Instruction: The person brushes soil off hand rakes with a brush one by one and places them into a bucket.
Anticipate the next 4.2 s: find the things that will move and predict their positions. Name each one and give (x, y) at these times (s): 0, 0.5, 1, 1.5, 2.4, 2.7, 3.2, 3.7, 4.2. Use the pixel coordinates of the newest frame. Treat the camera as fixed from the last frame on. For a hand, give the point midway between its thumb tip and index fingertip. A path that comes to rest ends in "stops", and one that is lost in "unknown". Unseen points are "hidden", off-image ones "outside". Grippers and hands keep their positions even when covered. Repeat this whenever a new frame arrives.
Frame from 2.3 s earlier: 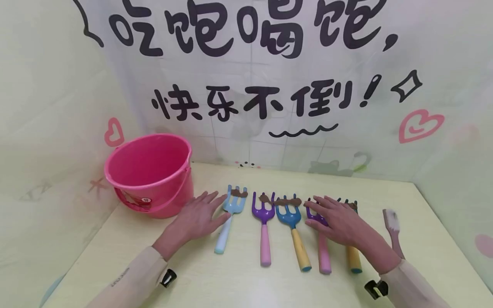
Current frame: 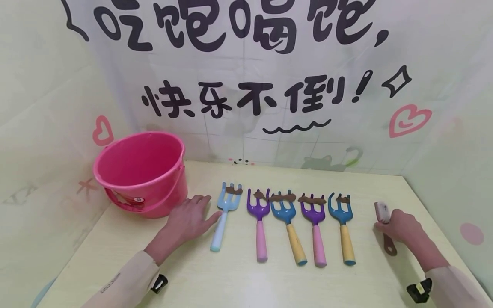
pink scrub brush: hidden hidden (375, 210) (347, 199) (321, 203) (316, 206) (307, 204) (303, 199) (291, 198)
left hand: (208, 206) (209, 208) (210, 211) (212, 214) (220, 219) (218, 219) (216, 218) (218, 217) (223, 208)

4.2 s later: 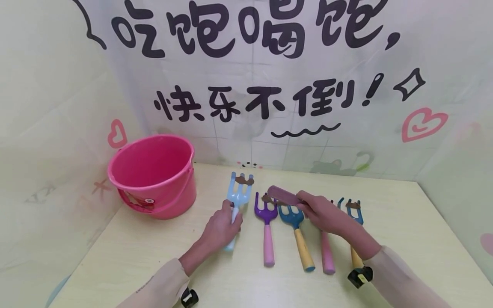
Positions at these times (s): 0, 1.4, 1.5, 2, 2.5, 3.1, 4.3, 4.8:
pink scrub brush: (299, 202) (265, 190) (265, 190) (265, 187) (264, 185) (263, 181) (265, 175) (264, 183)
light blue hand rake: (235, 210) (241, 212) (241, 211) (240, 210) (239, 209) stops
left hand: (231, 211) (241, 214) (240, 213) (239, 211) (238, 210) stops
right hand: (290, 207) (256, 195) (255, 194) (256, 193) (256, 193) (256, 190) (259, 182) (255, 187)

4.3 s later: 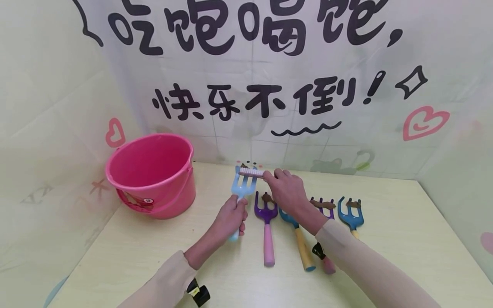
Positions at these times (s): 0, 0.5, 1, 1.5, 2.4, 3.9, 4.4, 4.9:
pink scrub brush: (265, 175) (264, 183) (261, 177) (268, 172) (283, 175) (294, 189) (298, 191) (299, 192)
light blue hand rake: (240, 201) (239, 205) (238, 202) (237, 204) (231, 205) (172, 166) (144, 159) (139, 164)
left hand: (239, 202) (239, 206) (238, 204) (236, 205) (231, 207) (179, 168) (149, 163) (138, 166)
right hand: (259, 181) (254, 186) (256, 187) (260, 178) (272, 179) (285, 193) (291, 196) (291, 198)

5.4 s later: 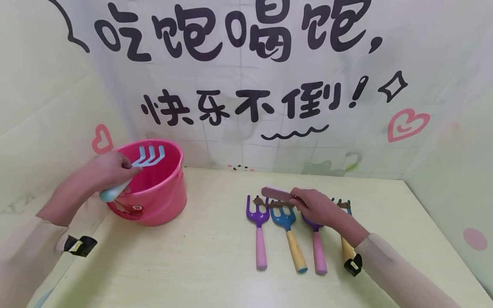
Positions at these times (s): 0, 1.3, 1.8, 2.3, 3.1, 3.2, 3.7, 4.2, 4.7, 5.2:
light blue hand rake: (132, 172) hidden (138, 171) (134, 175) (129, 180) (126, 182) (123, 190) stops

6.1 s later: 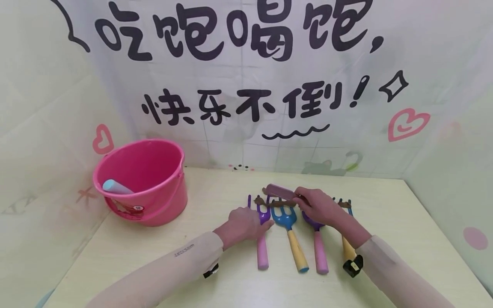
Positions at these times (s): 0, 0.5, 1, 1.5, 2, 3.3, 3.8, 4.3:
pink scrub brush: (295, 197) (295, 198) (294, 199) (293, 200) (288, 195) (267, 193) (268, 185) (276, 184)
purple hand rake with pink handle: (261, 228) (260, 228) (253, 227) (246, 224) (238, 215) (241, 219) stops
left hand: (255, 228) (255, 231) (248, 233) (241, 229) (233, 217) (236, 221) (235, 221) (234, 224)
right hand: (287, 201) (287, 202) (286, 204) (285, 204) (280, 201) (259, 197) (262, 194) (269, 190)

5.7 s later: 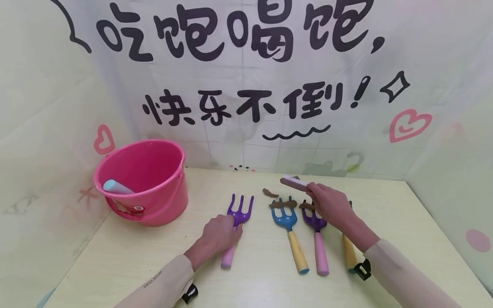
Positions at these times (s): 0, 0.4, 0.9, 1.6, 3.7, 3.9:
purple hand rake with pink handle: (235, 229) (227, 217) (181, 180) (104, 163) (141, 184) hidden
left hand: (229, 231) (221, 220) (177, 188) (107, 171) (148, 188) (163, 190)
right hand: (300, 194) (300, 193) (300, 192) (302, 193) (294, 202) (293, 202)

